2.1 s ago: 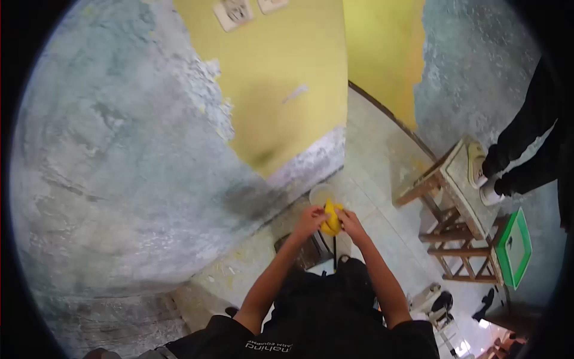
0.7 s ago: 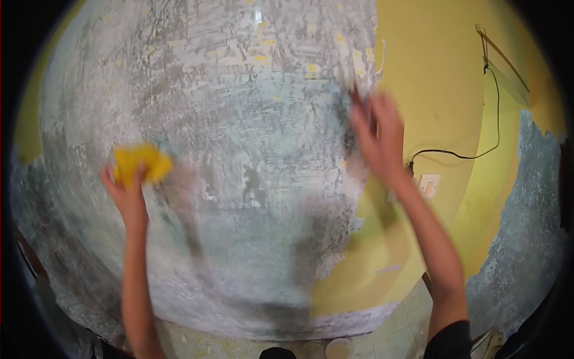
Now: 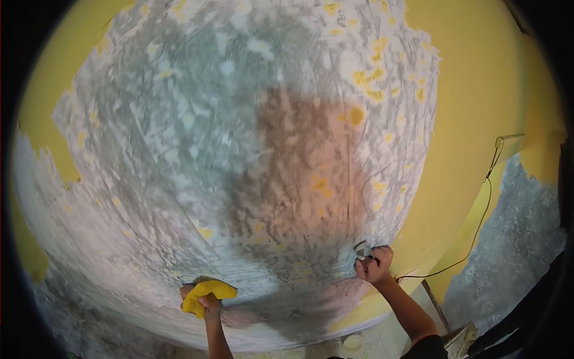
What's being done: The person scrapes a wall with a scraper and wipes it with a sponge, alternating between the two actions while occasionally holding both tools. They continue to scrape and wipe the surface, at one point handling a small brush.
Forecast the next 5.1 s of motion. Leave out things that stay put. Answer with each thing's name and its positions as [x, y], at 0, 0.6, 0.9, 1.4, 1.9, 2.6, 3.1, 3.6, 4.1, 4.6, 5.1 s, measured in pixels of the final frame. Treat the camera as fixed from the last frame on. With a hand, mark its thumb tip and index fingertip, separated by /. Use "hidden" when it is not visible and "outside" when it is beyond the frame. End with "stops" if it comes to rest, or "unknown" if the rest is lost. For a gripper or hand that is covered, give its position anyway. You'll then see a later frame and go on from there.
yellow sponge: [207, 295] [206, 298] [206, 298] [116, 309] [167, 310] [261, 323] [258, 321] [258, 318] [263, 316] [286, 309] [310, 309]
reddish-brown sandpaper scraper: [365, 251] [362, 254] [367, 256] [383, 266] [415, 281] [380, 280] [390, 264] [408, 252] [412, 263] [348, 287] [328, 307]
left hand: [202, 293]/[197, 289] [200, 295]/[197, 289] [198, 299]/[194, 292] [122, 317]/[116, 315] [160, 319]/[158, 308] [252, 323]/[245, 317] [252, 321]/[246, 314] [252, 318]/[246, 311] [257, 315]/[253, 310] [281, 308]/[276, 297] [316, 312]/[311, 300]
right hand: [358, 259]/[366, 261] [354, 257]/[365, 261] [359, 262]/[367, 263] [377, 276]/[381, 275] [412, 288]/[416, 284] [389, 286]/[379, 274] [401, 277]/[392, 260] [411, 259]/[411, 257] [417, 266]/[424, 270] [354, 288]/[355, 282] [331, 306]/[340, 285]

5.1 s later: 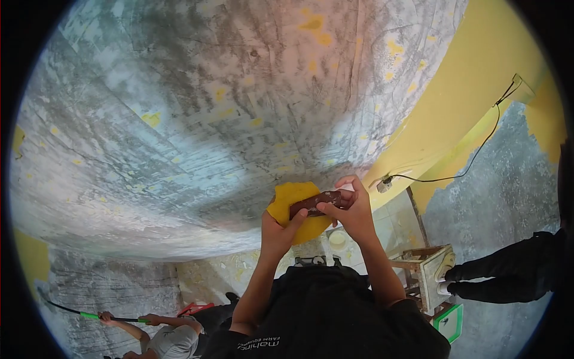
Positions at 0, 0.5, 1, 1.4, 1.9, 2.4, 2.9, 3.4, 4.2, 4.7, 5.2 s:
yellow sponge: [299, 206] [298, 210] [226, 204] [236, 201] [289, 209] [284, 204] [234, 215] [203, 186] [209, 182] [210, 181] [197, 174]
reddish-brown sandpaper scraper: [319, 204] [320, 212] [410, 78] [407, 91] [403, 109] [396, 108] [378, 251] [380, 190] [420, 21] outside outside
left hand: [306, 211]/[299, 195] [299, 214]/[298, 199] [208, 209]/[205, 194] [221, 205]/[215, 193] [276, 211]/[272, 198] [270, 204]/[266, 196] [228, 217]/[224, 211] [184, 193]/[174, 186] [191, 186]/[182, 181] [195, 188]/[186, 181] [176, 178]/[168, 169]
right hand: [324, 203]/[333, 176] [325, 214]/[315, 209] [401, 135]/[405, 91] [403, 146]/[408, 122] [406, 158]/[411, 121] [400, 155]/[405, 129] [393, 241]/[384, 243] [379, 195]/[374, 190] [364, 59]/[403, 13] [391, 37]/outside [420, 27]/outside

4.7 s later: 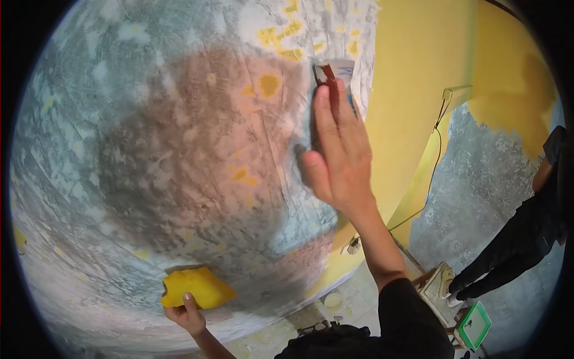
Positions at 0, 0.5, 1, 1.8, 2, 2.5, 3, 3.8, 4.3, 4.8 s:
yellow sponge: [196, 288] [184, 284] [184, 284] [184, 286] [183, 286] [183, 286] [183, 286] [182, 288] stops
reddish-brown sandpaper scraper: [334, 88] [344, 86] [316, 144] [314, 129] [312, 129] [332, 98] [331, 100] [342, 70] [338, 77] [321, 92]
left hand: [186, 296]/[177, 290] [168, 289]/[159, 281] [170, 288]/[161, 281] [168, 292]/[158, 283] [168, 292]/[157, 284] [167, 291]/[159, 284] [168, 293]/[159, 285] stops
right hand: [301, 163]/[317, 104] [324, 141]/[336, 88] [295, 195]/[303, 144] [289, 180]/[303, 131] [285, 177]/[301, 124] [306, 150]/[319, 102] [312, 145]/[324, 98] [324, 115]/[329, 72] [326, 124]/[333, 80] [306, 133]/[309, 88]

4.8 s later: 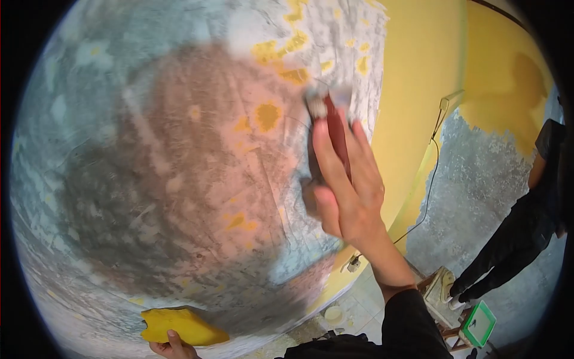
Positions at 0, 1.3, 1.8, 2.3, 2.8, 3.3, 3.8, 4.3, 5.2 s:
yellow sponge: [181, 327] [181, 327] [244, 309] [246, 307] [245, 312] [203, 283] [311, 259] [273, 291] [215, 330]
reddish-brown sandpaper scraper: [329, 121] [357, 77] [326, 160] [328, 149] [342, 123] [368, 228] [408, 261] [353, 268] [344, 247]
left hand: [164, 329]/[154, 322] [166, 329]/[149, 319] [231, 311]/[220, 290] [237, 315]/[223, 301] [240, 312]/[218, 301] [170, 306]/[158, 292] [330, 289]/[329, 281] [254, 336]/[251, 331] [214, 335]/[190, 324]
right hand: [311, 170]/[315, 116] [330, 142]/[345, 87] [292, 211]/[310, 155] [280, 224]/[313, 149] [282, 183]/[328, 115] [390, 256]/[365, 223] [430, 283]/[409, 252] [356, 278]/[352, 266] [358, 271]/[347, 249]

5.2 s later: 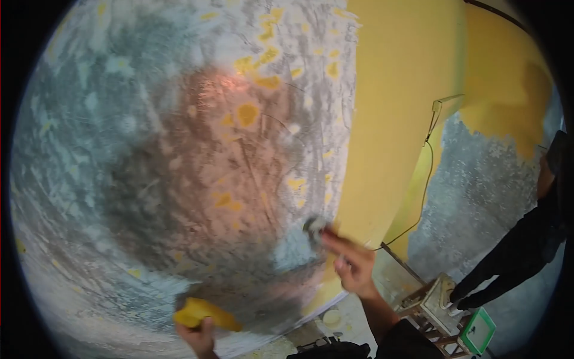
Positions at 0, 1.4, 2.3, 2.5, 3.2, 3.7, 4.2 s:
yellow sponge: [206, 314] [194, 308] [195, 310] [196, 310] [194, 311] [193, 308] [93, 307]
reddish-brown sandpaper scraper: [325, 235] [334, 101] [330, 94] [310, 118] [326, 101] [275, 153] [369, 231]
left hand: [204, 318]/[183, 307] [192, 305]/[172, 299] [185, 307]/[168, 302] [186, 307]/[170, 302] [185, 308]/[169, 302] [188, 307]/[174, 300] [114, 324]/[94, 319]
right hand: [337, 258]/[329, 238] [294, 149]/[335, 96] [309, 149]/[321, 98] [287, 180]/[295, 125] [285, 147]/[322, 99] [260, 219]/[263, 162] [391, 240]/[371, 224]

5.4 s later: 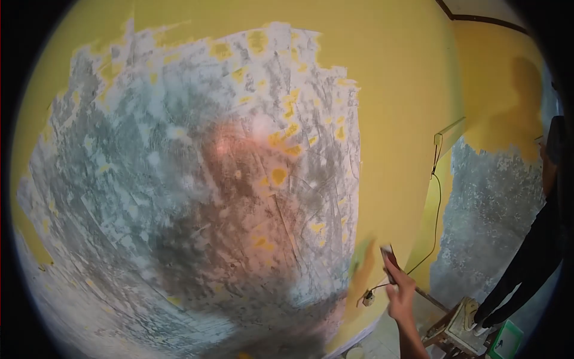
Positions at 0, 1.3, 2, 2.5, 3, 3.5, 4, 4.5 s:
yellow sponge: hidden [227, 353] outside [240, 341] [243, 342] [151, 349] [335, 264] [206, 335]
reddish-brown sandpaper scraper: [390, 264] [337, 216] [332, 342] [334, 323] [321, 329] [342, 325] [369, 314] [245, 195]
left hand: [243, 358]/[250, 356] [206, 346]/[214, 343] outside [242, 345]/[224, 338] [242, 343]/[229, 337] [153, 351]/outside [341, 288]/[341, 282] [186, 327]/[195, 330]
right hand: [388, 282]/[389, 260] [349, 247]/[343, 219] [339, 340]/[333, 336] [335, 326]/[331, 317] [323, 330]/[317, 325] [351, 321]/[342, 319] [385, 307]/[372, 305] [269, 235]/[246, 203]

